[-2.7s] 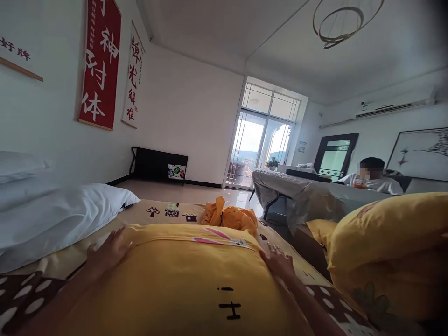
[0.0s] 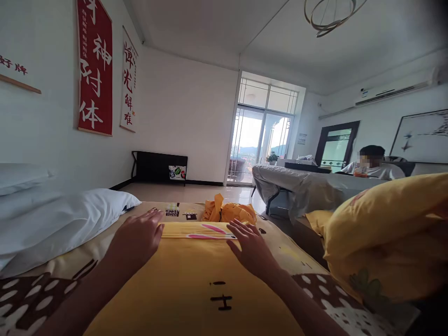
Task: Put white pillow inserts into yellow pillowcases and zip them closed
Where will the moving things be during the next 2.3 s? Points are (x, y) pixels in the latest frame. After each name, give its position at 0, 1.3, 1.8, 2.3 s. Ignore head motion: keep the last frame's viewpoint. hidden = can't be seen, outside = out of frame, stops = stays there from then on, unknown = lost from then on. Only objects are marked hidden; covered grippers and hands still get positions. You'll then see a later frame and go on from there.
yellow pillow with bunny print: (193, 285) hidden (204, 180) (199, 261)

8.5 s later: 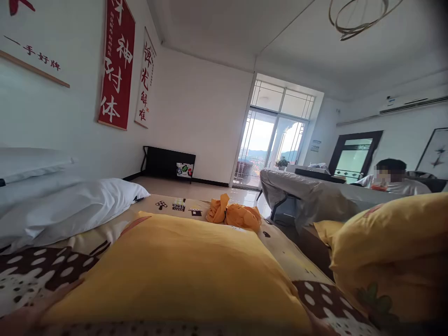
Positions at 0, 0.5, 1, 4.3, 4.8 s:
yellow pillow with bunny print: (182, 271) (182, 271) (182, 271) hidden (191, 254)

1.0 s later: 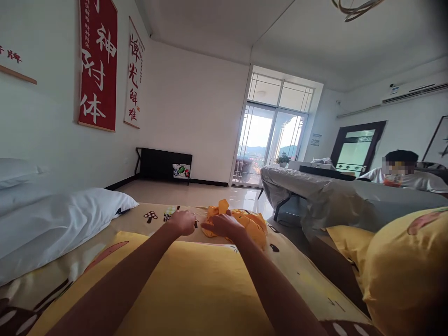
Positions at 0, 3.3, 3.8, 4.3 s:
yellow pillow with bunny print: (193, 289) hidden (174, 304) (174, 314)

